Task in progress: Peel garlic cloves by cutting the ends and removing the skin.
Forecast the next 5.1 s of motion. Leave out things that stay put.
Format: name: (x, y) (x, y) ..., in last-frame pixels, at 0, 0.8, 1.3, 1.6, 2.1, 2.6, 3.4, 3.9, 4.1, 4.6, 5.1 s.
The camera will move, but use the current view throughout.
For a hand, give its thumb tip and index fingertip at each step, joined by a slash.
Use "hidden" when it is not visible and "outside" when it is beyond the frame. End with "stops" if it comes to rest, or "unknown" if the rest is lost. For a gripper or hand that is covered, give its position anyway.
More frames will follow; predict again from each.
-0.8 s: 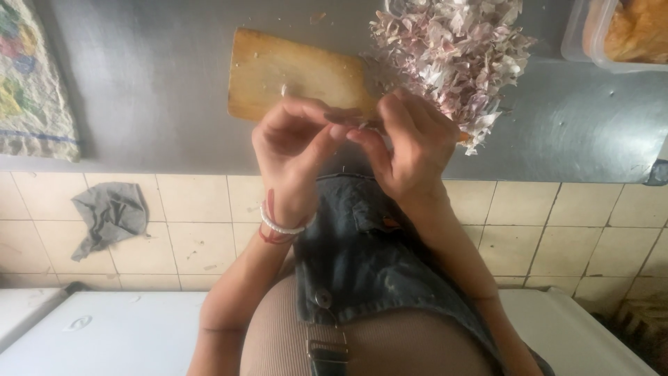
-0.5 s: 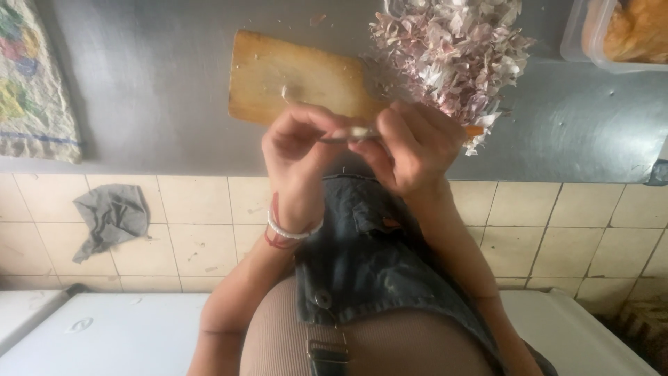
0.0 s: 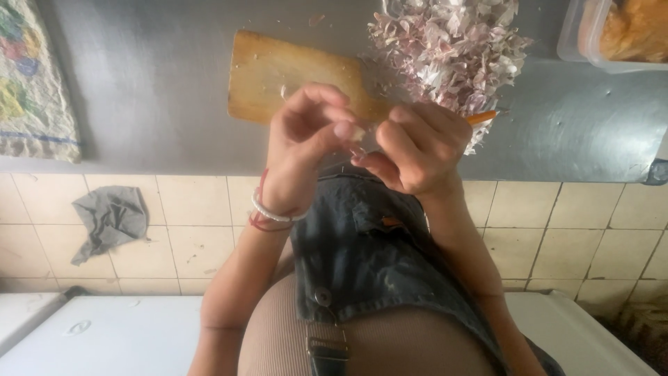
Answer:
orange-handled paring knife: (420, 131) (406, 131) (396, 124) (391, 124) (389, 128) (492, 113) (492, 144) (388, 133) (356, 135) (352, 129) (321, 127)
garlic clove: (357, 133) (355, 119) (354, 114) (348, 121) (344, 123) (289, 70) hidden hidden hidden hidden hidden
garlic clove: (285, 91) (285, 91) (285, 91) (285, 91) (285, 91) (285, 91) (285, 91) (247, 98) hidden hidden hidden
left hand: (350, 130)/(343, 102) (345, 112)/(350, 114) (333, 115)/(338, 113) (338, 116)/(340, 116) (336, 115)/(340, 114) (285, 63)/(290, 63) outside (275, 95)/(267, 80) (290, 93)/(290, 87) (303, 106)/(300, 102) (302, 105)/(297, 108)
right hand: (360, 158)/(396, 152) (355, 116)/(359, 115) (343, 128)/(362, 117) (339, 132)/(365, 126) (340, 136)/(363, 135) (465, 77)/(471, 102) (475, 139)/(490, 127) (386, 143)/(385, 112) (357, 141)/(344, 111) (355, 145)/(348, 115) (322, 142)/(311, 122)

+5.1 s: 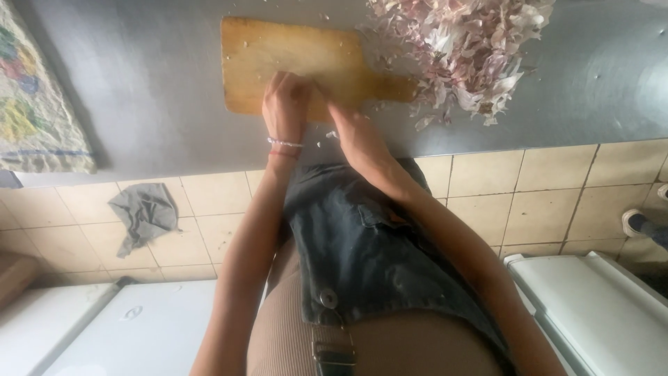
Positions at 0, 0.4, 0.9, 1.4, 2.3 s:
orange-handled paring knife: (333, 108) (333, 105) (341, 109) (346, 95) (338, 99)
left hand: (310, 86)/(305, 90) (309, 81)/(306, 78) (313, 74)/(316, 72) (316, 73)/(320, 74) (321, 74)/(324, 73)
right hand: (335, 124)/(321, 104) (337, 122)/(324, 87) (345, 130)/(333, 102) (358, 124)/(346, 93) (345, 118)/(337, 78)

